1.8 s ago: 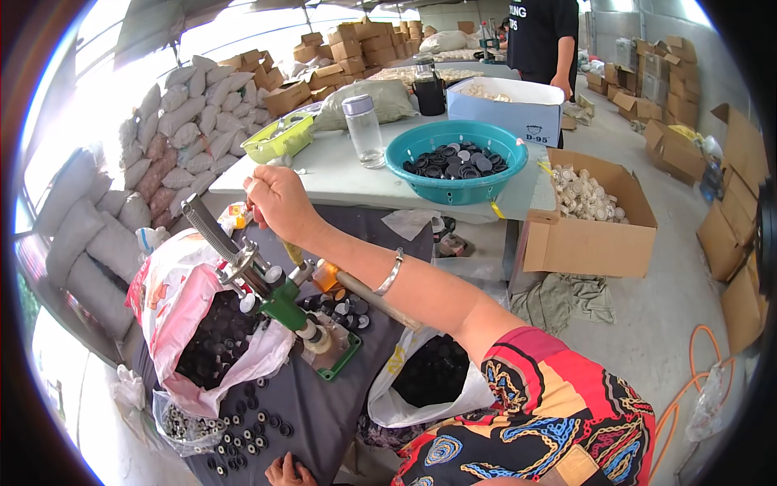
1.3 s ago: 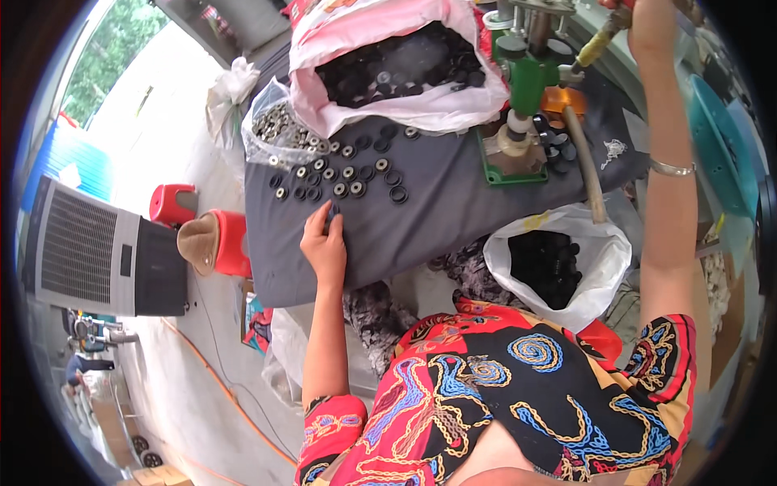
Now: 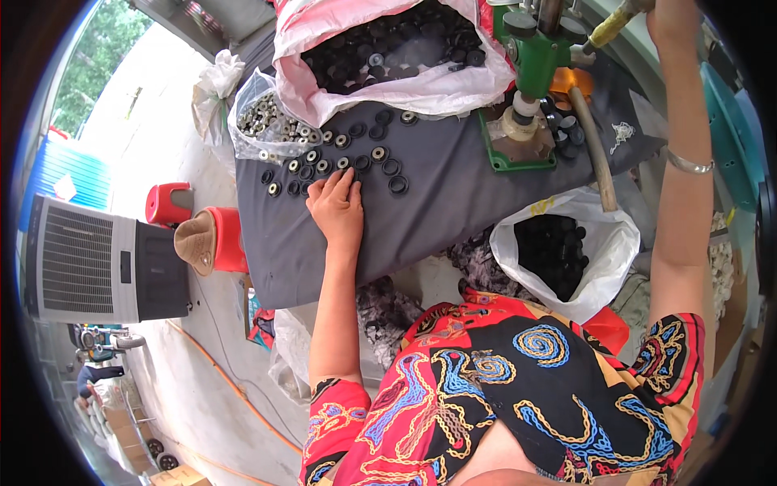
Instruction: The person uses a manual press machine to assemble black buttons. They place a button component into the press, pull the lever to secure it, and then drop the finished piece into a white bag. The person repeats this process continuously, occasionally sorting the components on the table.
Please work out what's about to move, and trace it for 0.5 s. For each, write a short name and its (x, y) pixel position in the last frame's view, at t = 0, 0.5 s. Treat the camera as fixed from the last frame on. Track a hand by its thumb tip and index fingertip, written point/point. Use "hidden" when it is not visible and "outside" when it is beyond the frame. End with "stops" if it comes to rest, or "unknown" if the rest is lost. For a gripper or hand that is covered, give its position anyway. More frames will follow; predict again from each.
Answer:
left hand: (356, 184)/(350, 170) (365, 199)/(361, 186)

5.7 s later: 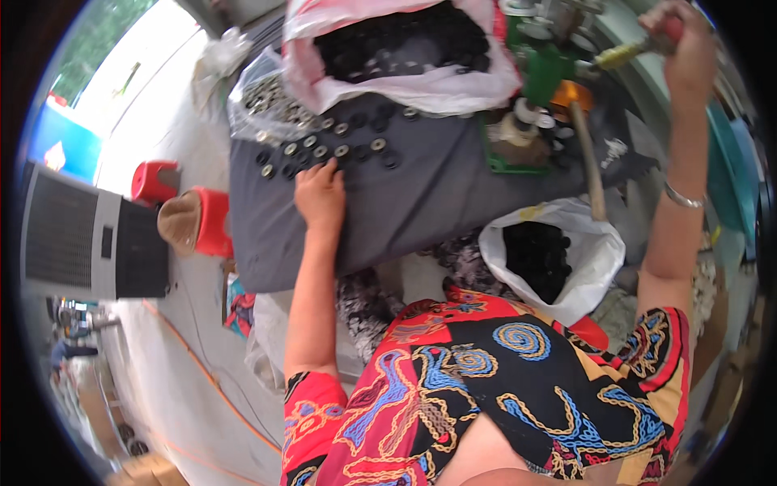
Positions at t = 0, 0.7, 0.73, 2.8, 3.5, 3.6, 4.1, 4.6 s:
press lever with red knob and yellow tape: (619, 55) (616, 57) (615, 56) (622, 58) (624, 61) (618, 56) (619, 58) (613, 120)
black button cap: hidden hidden hidden (367, 146) (440, 134) (451, 133) (506, 128) hidden
left hand: (340, 173)/(334, 161) (518, 134)/(508, 97) (517, 133)/(507, 97) (377, 148)/(366, 135) (382, 153)/(381, 138) (388, 154)/(386, 137) (513, 136)/(505, 99) (512, 132)/(501, 100)

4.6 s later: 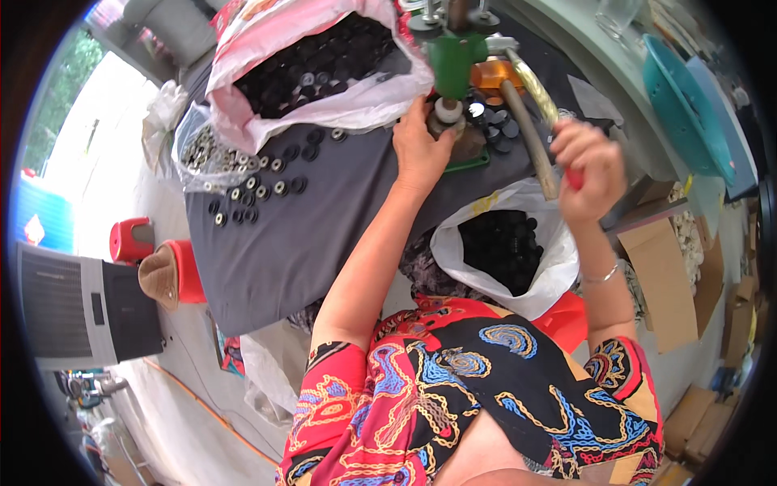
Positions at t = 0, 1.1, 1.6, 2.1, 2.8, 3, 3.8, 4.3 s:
press lever with red knob and yellow tape: (540, 95) (536, 27) (530, 29) (534, 29) (535, 28) (535, 29) (537, 95) (544, 42)
black button with metal insert: hidden (355, 178) (355, 178) (356, 179) (408, 140) (436, 128) hidden hidden
black button cap: hidden hidden (310, 206) (355, 175) hidden hidden hidden hidden
left hand: (446, 129)/(427, 99) (305, 195)/(310, 184) (320, 202)/(312, 191) (357, 187)/(355, 170) (412, 155)/(393, 121) (444, 138)/(422, 100) (429, 140)/(415, 109) (329, 151)/(313, 135)
right hand: (600, 149)/(584, 156) outside outside outside outside outside (578, 166)/(567, 170) (572, 28)/(566, 55)

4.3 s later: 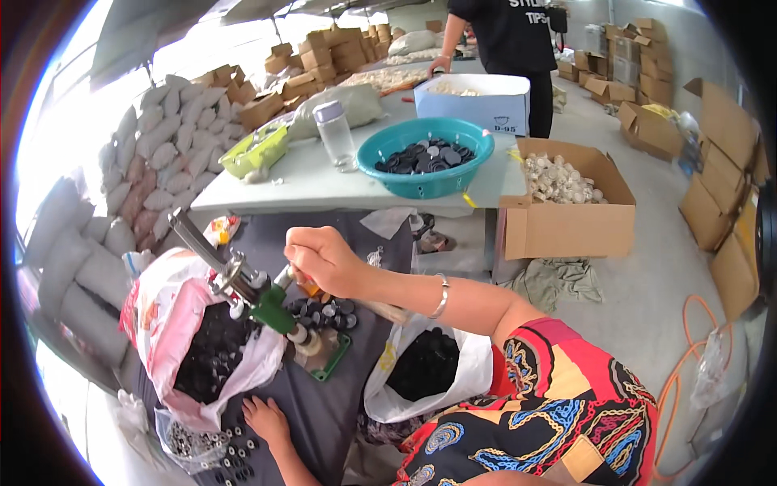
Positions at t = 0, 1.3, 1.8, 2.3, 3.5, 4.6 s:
press lever with red knob and yellow tape: (287, 276) (289, 274) (288, 274) (284, 278) (271, 268) (271, 268)
left hand: (268, 403)/(250, 397) (265, 422)/(239, 419) (268, 428)/(239, 422) stops
right hand: (290, 251)/(304, 266) (275, 230)/(290, 247) (276, 229)/(289, 247) (268, 238)/(283, 253) (271, 237)/(279, 250) (270, 234)/(286, 248)

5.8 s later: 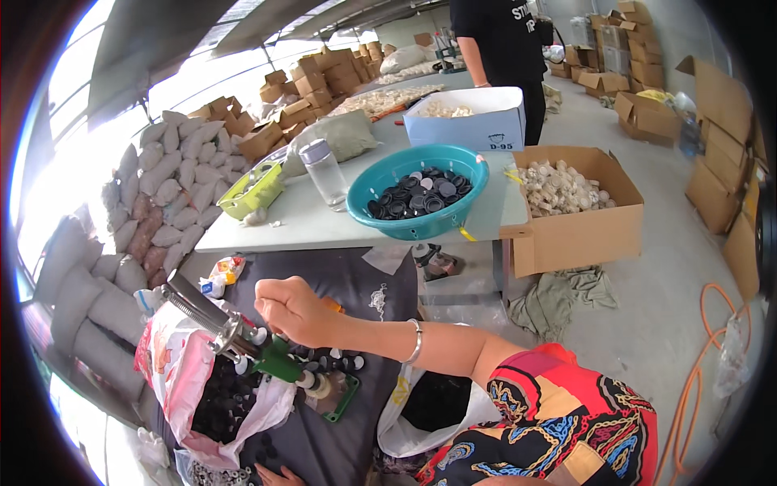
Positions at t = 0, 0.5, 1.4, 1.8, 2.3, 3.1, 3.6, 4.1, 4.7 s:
press lever with red knob and yellow tape: (263, 333) (281, 328) (276, 332) (274, 336) (274, 339) (276, 335) (275, 326) (294, 348) (292, 338)
black button with metal insert: hidden hidden (301, 475) (301, 475) (301, 475) (303, 480) (315, 386) hidden hidden
black button cap: hidden hidden hidden (270, 462) (297, 483) hidden hidden hidden hidden
left hand: (285, 465)/(254, 462) (297, 467)/(260, 465) (281, 451)/(275, 447) (280, 462)/(269, 455) (299, 481)/(287, 474) (302, 479)/(291, 471) (322, 391)/(292, 380) (321, 383)/(287, 375) (272, 451)/(251, 454)
right hand: (258, 300)/(275, 312) (271, 290)/(282, 303) (262, 263)/(276, 291) (258, 267)/(272, 295) (258, 273)/(272, 295) (257, 268)/(270, 293) (249, 257)/(257, 280) (328, 329)/(335, 341) (311, 303)/(323, 314)

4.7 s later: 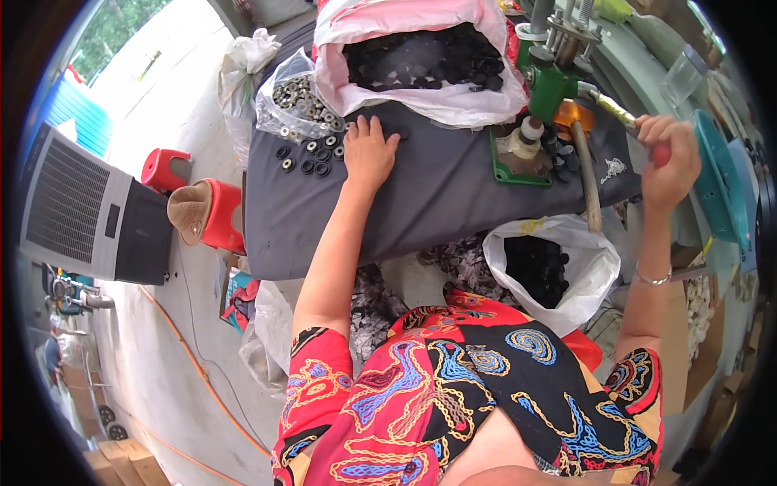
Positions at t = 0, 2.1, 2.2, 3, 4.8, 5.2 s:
press lever with red knob and yellow tape: (616, 109) (617, 93) (622, 94) (609, 74) hidden hidden
left hand: (392, 136)/(369, 119) (311, 127)/(313, 121) (306, 150)/(307, 143) (316, 175)/(316, 165) (380, 185)/(381, 168) (382, 186)/(383, 168)
right hand: (673, 129)/(662, 142) (679, 77)/(673, 92) (681, 77)/(674, 93) (631, 38)/(627, 54) unknown

